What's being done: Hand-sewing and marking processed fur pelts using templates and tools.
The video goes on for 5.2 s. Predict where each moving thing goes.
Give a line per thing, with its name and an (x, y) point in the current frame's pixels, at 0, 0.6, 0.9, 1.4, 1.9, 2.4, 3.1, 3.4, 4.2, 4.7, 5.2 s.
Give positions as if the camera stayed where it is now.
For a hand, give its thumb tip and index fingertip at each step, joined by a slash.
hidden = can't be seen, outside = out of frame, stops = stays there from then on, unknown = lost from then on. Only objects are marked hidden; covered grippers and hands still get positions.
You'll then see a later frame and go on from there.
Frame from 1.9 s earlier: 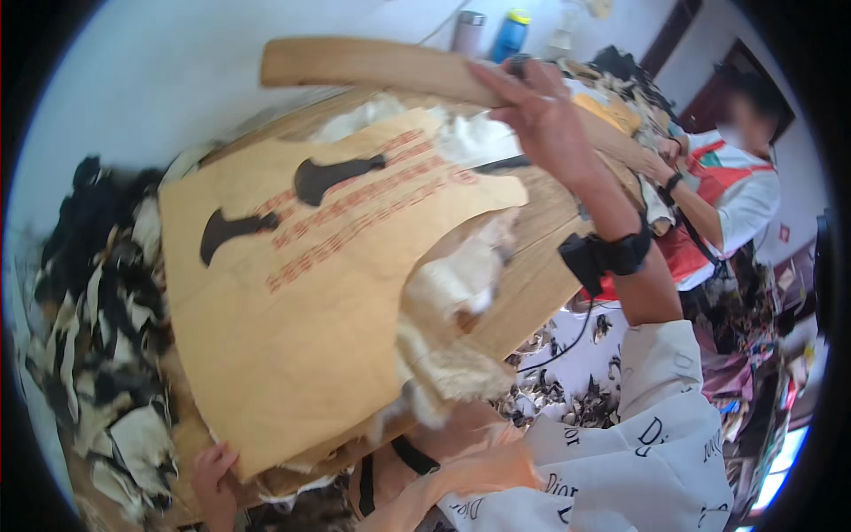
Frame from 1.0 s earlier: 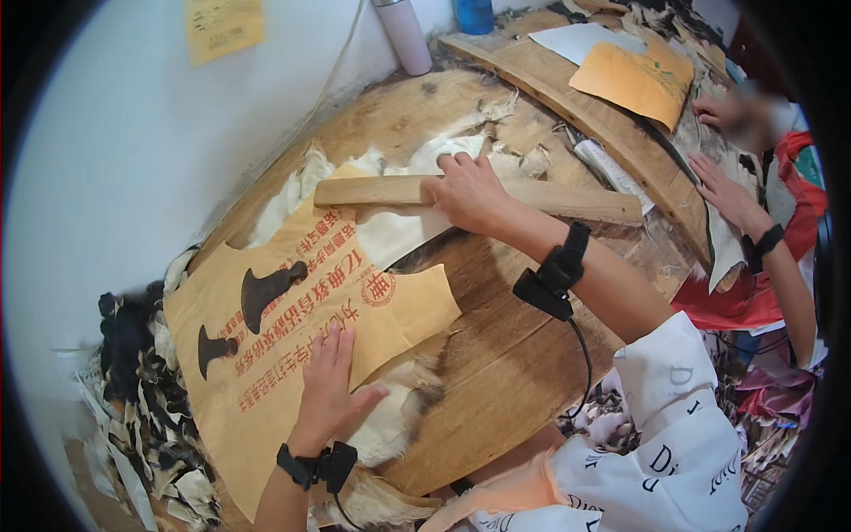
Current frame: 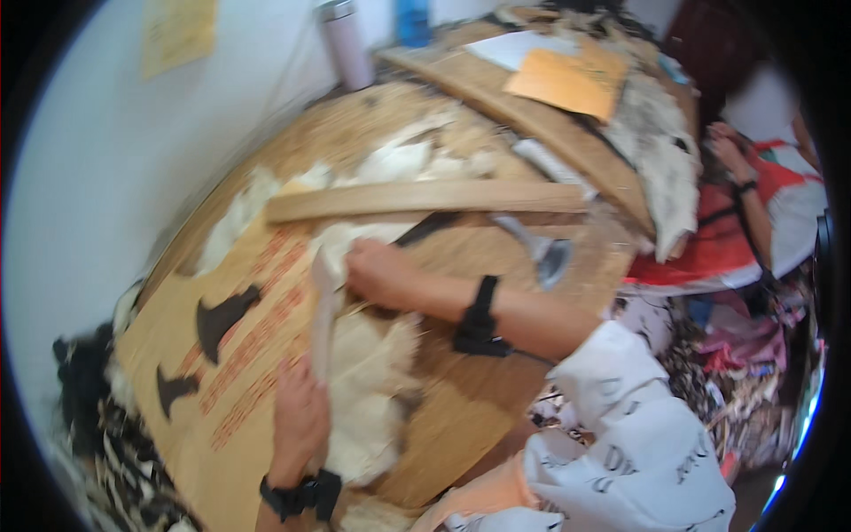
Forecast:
tan vest template with red print and white back: (246, 352) (229, 335) (236, 386) (250, 374) (256, 393) (256, 393) (232, 452) (227, 484) (231, 488) (243, 419) (236, 421)
cream fur pelt piece: (366, 392) (366, 392) (366, 392) (366, 392) (366, 392) (366, 392) (375, 458) (384, 449) (393, 454) (369, 470) (348, 476)
left hand: (322, 388)/(320, 377) (303, 390)/(299, 369) (316, 377)/(317, 361) (363, 393)/(346, 360) (309, 406)/(293, 372) outside outside outside outside outside outside
right hand: (350, 278)/(359, 274) (577, 173)/(573, 171) (572, 178)/(569, 174) (592, 156)/(590, 158) (419, 128)/(388, 116) (268, 378)/(269, 377) (293, 367)/(291, 363) (296, 363)/(294, 359) (287, 381)/(286, 375) (284, 404)/(285, 402) (294, 376)/(287, 371)

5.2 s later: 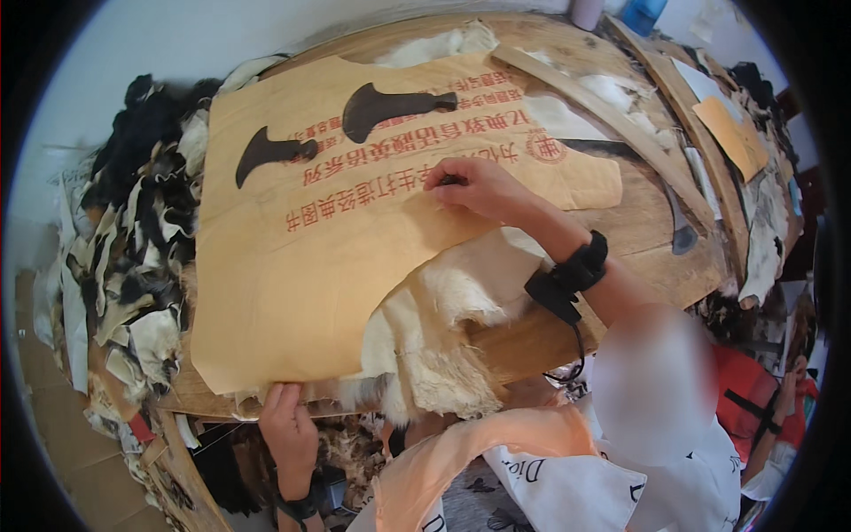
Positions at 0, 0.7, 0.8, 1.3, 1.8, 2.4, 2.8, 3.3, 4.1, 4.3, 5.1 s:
tan vest template with red print and white back: (346, 206) (351, 189) (351, 189) (336, 227) (340, 232) (331, 187) (344, 145) (321, 155) stops
cream fur pelt piece: (432, 326) (440, 333) (442, 334) (447, 339) (376, 313) (376, 313) (376, 313) (425, 275) (399, 299) stops
sewing needle with thread: hidden hidden hidden hidden hidden hidden (453, 193) (433, 172) (431, 176) (431, 178) (345, 226)
right hand: (438, 195)/(430, 190) (426, 206)/(402, 205) (430, 201)/(408, 197) (454, 205)/(426, 207) (452, 204)/(422, 202) (509, 155)/(467, 127) (490, 208)/(467, 214) (439, 164)/(434, 164) (443, 173)/(437, 176) (442, 177)/(434, 179) (367, 217)/(356, 219)

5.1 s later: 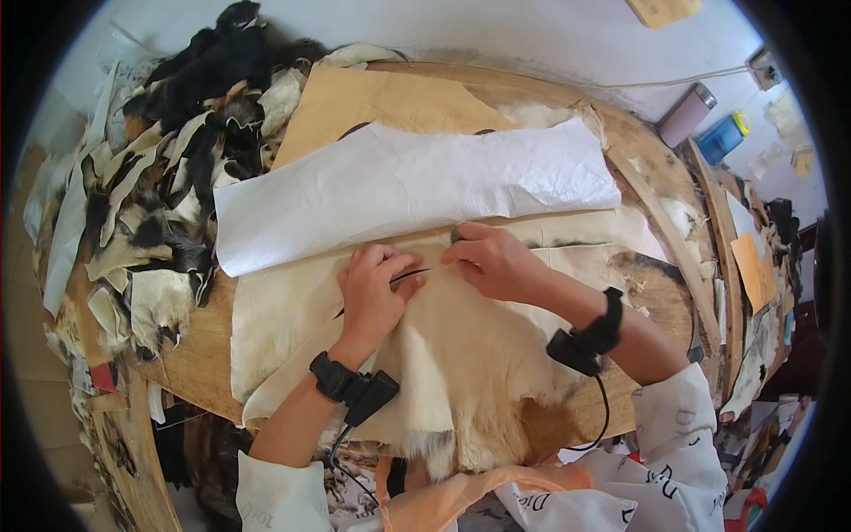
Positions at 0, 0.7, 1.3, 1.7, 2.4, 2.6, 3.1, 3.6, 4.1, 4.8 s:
sewing needle with thread: (437, 265) (421, 271) (416, 273) (415, 264) (421, 254) (425, 259) (417, 265) (420, 272) (409, 267) (413, 270)
right hand: (462, 265)/(451, 262) (434, 280)/(431, 264) (428, 282)/(427, 275) (425, 268)/(429, 264) (432, 244)/(430, 237) (438, 255)/(437, 252) (432, 257)/(432, 249) (433, 274)/(427, 247) (434, 276)/(425, 265) (448, 294)/(437, 280)

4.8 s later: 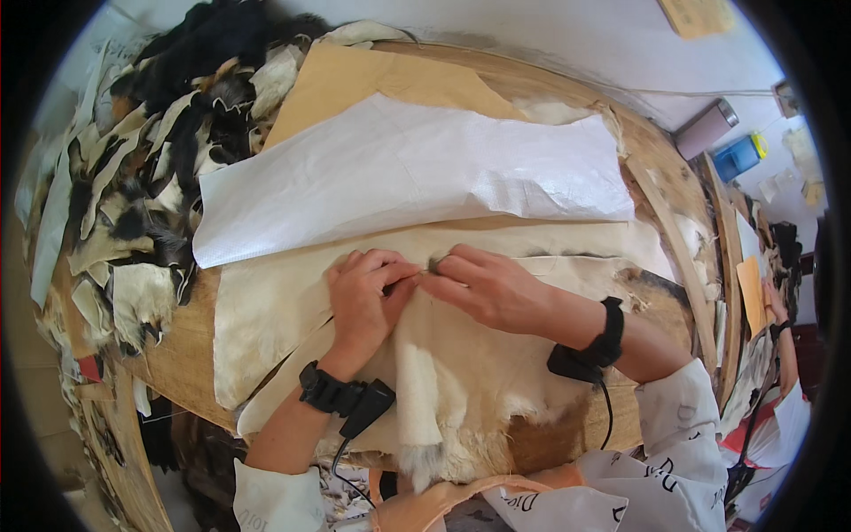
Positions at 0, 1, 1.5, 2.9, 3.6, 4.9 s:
cream fur pelt piece: (463, 362) (467, 329) (463, 342) (462, 361) (455, 364) (460, 352)
sewing needle with thread: (419, 275) (422, 392) (437, 446) (455, 307) (427, 307) (486, 292)
right hand: (455, 303)/(444, 289) (455, 401)/(439, 388) (461, 446)/(450, 447) (472, 314)/(473, 312) (451, 308)/(441, 300) (504, 298)/(495, 292)

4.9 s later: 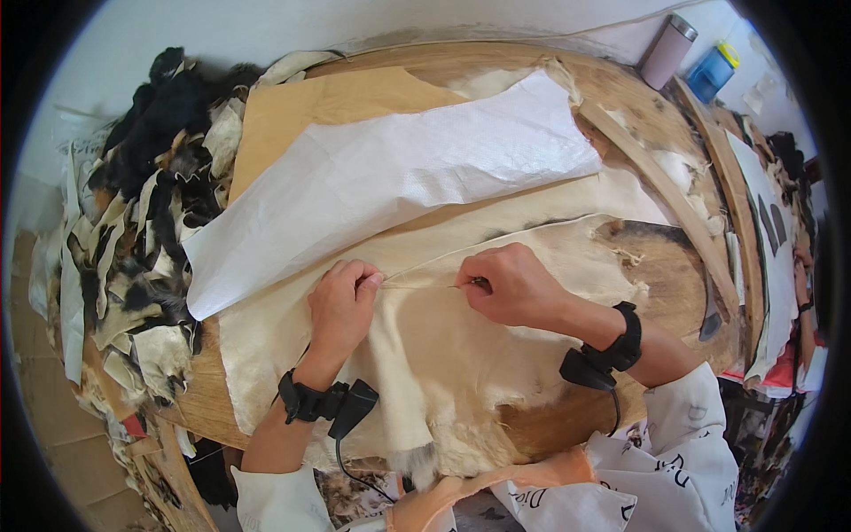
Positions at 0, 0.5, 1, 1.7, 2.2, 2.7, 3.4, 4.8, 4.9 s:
cream fur pelt piece: (445, 348) (449, 355) (447, 349) (449, 350) (442, 348) (409, 380) (379, 399) (377, 411) (386, 404)
sewing needle with thread: (452, 286) (388, 326) (462, 321) (506, 243) (590, 265) (300, 336) (299, 372) (282, 392) (278, 391)
left hand: (378, 278)/(375, 277) (389, 308)/(391, 301) (373, 273)/(372, 273) (415, 272)/(409, 280) (398, 276)/(397, 272) (264, 416)/(264, 409) (278, 431)/(273, 438) (283, 413)/(276, 402) (280, 417)/(271, 405)
right hand: (472, 288)/(463, 284) (427, 316)/(417, 315) (482, 320)/(472, 321) (522, 228)/(513, 244) (588, 261)/(584, 259) (320, 332)/(310, 333) (313, 379)/(292, 366) (298, 393)/(286, 384) (293, 397)/(284, 388)

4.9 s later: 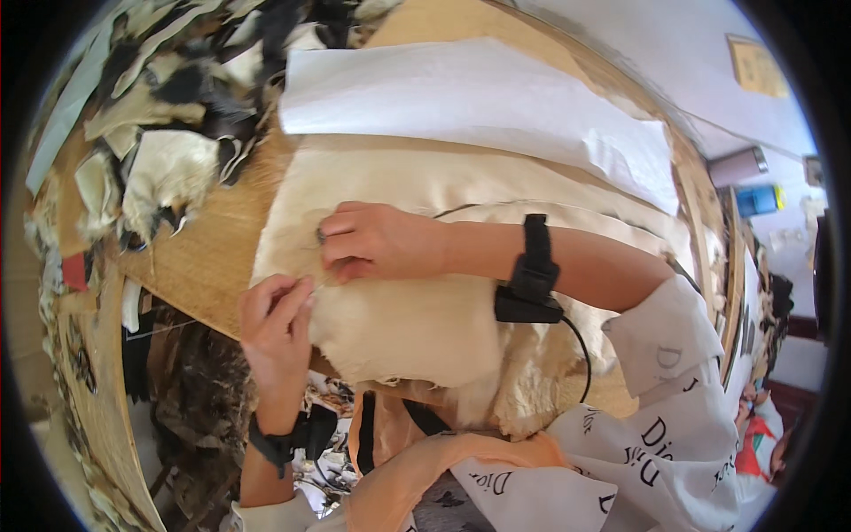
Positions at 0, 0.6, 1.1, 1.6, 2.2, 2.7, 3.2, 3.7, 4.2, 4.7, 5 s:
cream fur pelt piece: (459, 326) (444, 324) (444, 323) (453, 298) (441, 315) (446, 320) (434, 326) (434, 331) (438, 324) (452, 330) (451, 331)
sewing needle with thread: (323, 273) (332, 277) (328, 279) (306, 159) (328, 261) (327, 258) (333, 280) (320, 276) (326, 273) (355, 255) (352, 259)
left hand: (304, 308)/(303, 288) (328, 300)/(319, 278) (322, 294)/(316, 278) (304, 294)/(308, 276) (315, 290)/(318, 277) (311, 291)/(316, 275) (307, 288)/(316, 278) (314, 280)/(314, 268) (315, 287)/(317, 272) (320, 288)/(320, 276) (318, 293)/(326, 270)
right hand: (338, 287)/(335, 271) (350, 286)/(344, 271) (348, 283)/(352, 270) (321, 170)/(310, 152) (341, 249)/(334, 251) (344, 248)/(337, 247) (350, 273)/(316, 244) (349, 287)/(328, 276) (345, 261)/(338, 262) (367, 266)/(371, 269) (364, 272)/(370, 275)

